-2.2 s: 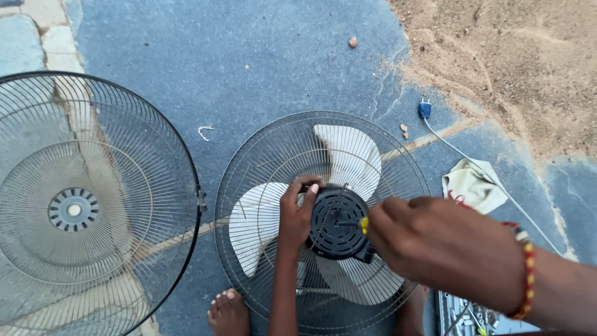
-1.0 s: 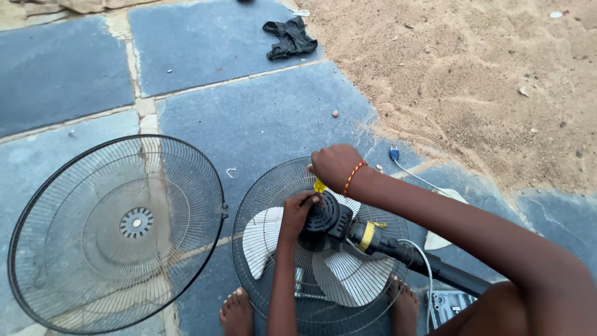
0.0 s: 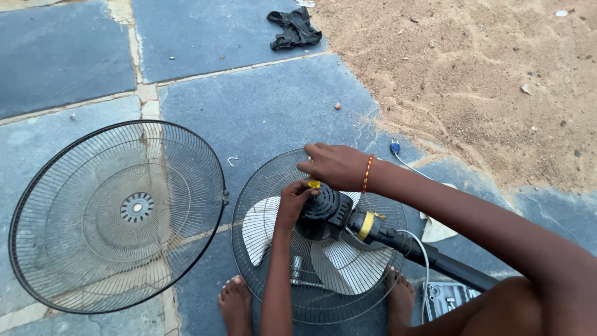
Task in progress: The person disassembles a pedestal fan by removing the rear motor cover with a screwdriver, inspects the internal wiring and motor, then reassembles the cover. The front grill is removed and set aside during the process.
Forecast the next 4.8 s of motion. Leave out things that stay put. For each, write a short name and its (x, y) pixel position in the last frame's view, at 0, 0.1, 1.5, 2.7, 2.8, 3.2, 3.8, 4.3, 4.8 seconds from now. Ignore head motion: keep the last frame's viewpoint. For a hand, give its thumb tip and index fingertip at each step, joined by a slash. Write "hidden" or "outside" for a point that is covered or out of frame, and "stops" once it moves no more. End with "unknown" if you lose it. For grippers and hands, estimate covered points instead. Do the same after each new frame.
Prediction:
yellow-handled screwdriver: (314, 183) (317, 181) (366, 197) (349, 196) (349, 196) (349, 200) (322, 173) hidden hidden
left hand: (315, 190)/(316, 189) (316, 189)/(318, 190) (301, 177)/(307, 169) (304, 177)/(310, 172) (304, 177)/(310, 172) (304, 176)/(310, 171) (307, 177)/(313, 173) (316, 199)/(323, 175) (317, 172)/(316, 172)
right hand: (317, 177)/(310, 167) (317, 176)/(313, 165) (380, 210)/(394, 196) (363, 210)/(376, 199) (363, 211)/(376, 199) (363, 215)/(380, 203) (327, 184)/(345, 174) (316, 180)/(323, 168) (301, 152)/(310, 156)

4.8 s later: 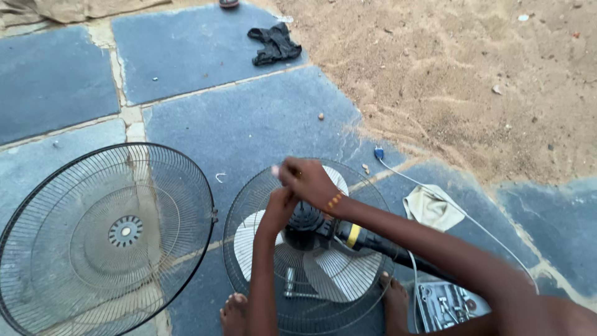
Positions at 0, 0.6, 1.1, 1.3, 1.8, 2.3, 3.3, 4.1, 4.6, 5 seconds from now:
yellow-handled screwdriver: hidden hidden hidden hidden hidden (296, 195) hidden hidden (305, 183) (293, 187)
left hand: (300, 193)/(299, 192) (298, 196)/(298, 191) (293, 198)/(294, 198) (295, 199)/(293, 191) (303, 194)/(305, 186) (304, 193)/(295, 182) (301, 203)/(299, 198) (309, 199)/(308, 183) (316, 196)/(307, 181) (305, 199)/(300, 182)
right hand: (280, 176)/(290, 179) (284, 164)/(294, 181) (267, 166)/(282, 182) (277, 158)/(280, 176) (286, 157)/(302, 177) (284, 159)/(291, 178) (276, 181)/(297, 199) (321, 186)/(284, 165) (315, 188)/(312, 175) (300, 197)/(281, 173)

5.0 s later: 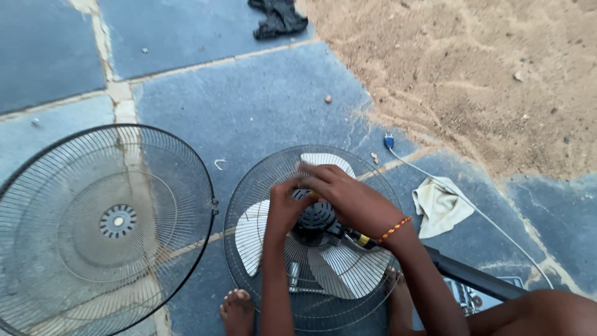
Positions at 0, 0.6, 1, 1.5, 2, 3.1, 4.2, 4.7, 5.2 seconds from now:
yellow-handled screwdriver: (311, 191) (333, 184) (326, 188) (319, 195) (318, 193) (314, 191) (320, 190) (316, 195) (318, 189)
right hand: (318, 202)/(297, 176) (327, 192)/(330, 164) (336, 189)/(326, 173) (326, 198)/(314, 177) (331, 192)/(329, 178) (321, 194)/(315, 175) (310, 199)/(307, 166) (313, 198)/(299, 175) (318, 190)/(307, 172)

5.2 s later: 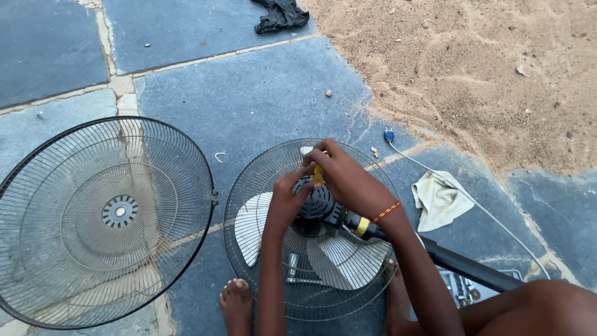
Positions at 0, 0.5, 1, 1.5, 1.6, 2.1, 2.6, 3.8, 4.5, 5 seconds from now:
yellow-handled screwdriver: (318, 175) (317, 173) (319, 176) (329, 178) (339, 182) (349, 292) (322, 335) stops
left hand: (320, 187)/(314, 168) (323, 188)/(315, 166) (327, 190)/(318, 165) (318, 199)/(304, 177) (313, 203)/(298, 182) (295, 211)/(292, 200) (273, 185)/(278, 179) (271, 168)/(286, 164) (271, 172)/(289, 167) (265, 175)/(286, 172)
right hand: (319, 178)/(308, 160) (316, 174)/(312, 159) (319, 164)/(316, 157) (329, 156)/(325, 146) (339, 153)/(335, 143) (300, 292)/(305, 293) (303, 260)/(310, 243) (322, 222)/(335, 163) (326, 226)/(336, 173) (326, 232)/(337, 179)

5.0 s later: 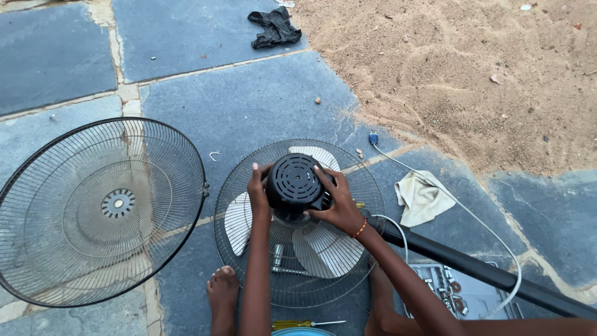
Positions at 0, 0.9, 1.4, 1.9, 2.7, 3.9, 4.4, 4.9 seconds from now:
black rear motor cover: (297, 183) (297, 192) (299, 199) (300, 213) (303, 218) (293, 188) (294, 176) (298, 169)
left hand: (253, 166)/(273, 166) (253, 172)/(269, 170) (252, 183)/(268, 178) (245, 201)/(265, 192) (244, 214)/(268, 204) (249, 161)/(273, 167) (251, 159)/(272, 165) (261, 161)/(273, 166)
right hand: (305, 217)/(315, 167) (306, 226)/(317, 176) (311, 235)/(321, 186) (317, 247)/(324, 198) (326, 252)/(333, 207) (306, 223)/(322, 167) (313, 200)/(321, 145) (319, 172)/(317, 134)

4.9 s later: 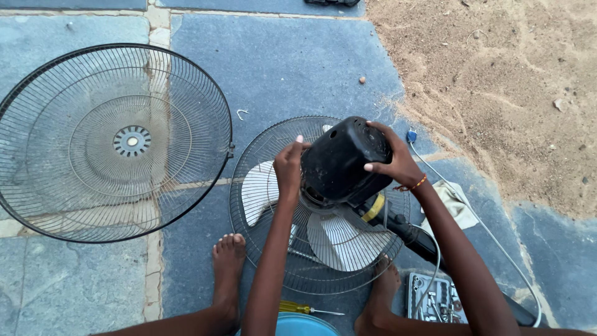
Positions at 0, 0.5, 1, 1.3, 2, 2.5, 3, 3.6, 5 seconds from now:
black rear motor cover: (345, 161) (356, 155) (357, 151) (356, 154) (369, 141) (393, 126) (407, 110) (426, 88) (402, 97)
pedestal fan with white blades: (319, 205) (319, 205) (319, 205) (319, 205) (326, 205) (338, 200) (350, 195) (370, 181) (365, 190)
left hand: (299, 140)/(309, 148) (319, 135)/(317, 136) (280, 167)/(271, 172) (254, 197)/(230, 208) (239, 205)/(234, 232) (253, 199)/(243, 223) (263, 206)/(267, 221) (298, 203)/(301, 210) (270, 215)/(280, 225)
right hand: (364, 169)/(369, 124) (385, 159)/(383, 120) (388, 148)/(383, 120) (387, 149)/(381, 121) (404, 133)/(392, 115) (434, 114)/(419, 115) (451, 97)/(442, 104) (476, 75)/(452, 74) (445, 121)/(446, 122)

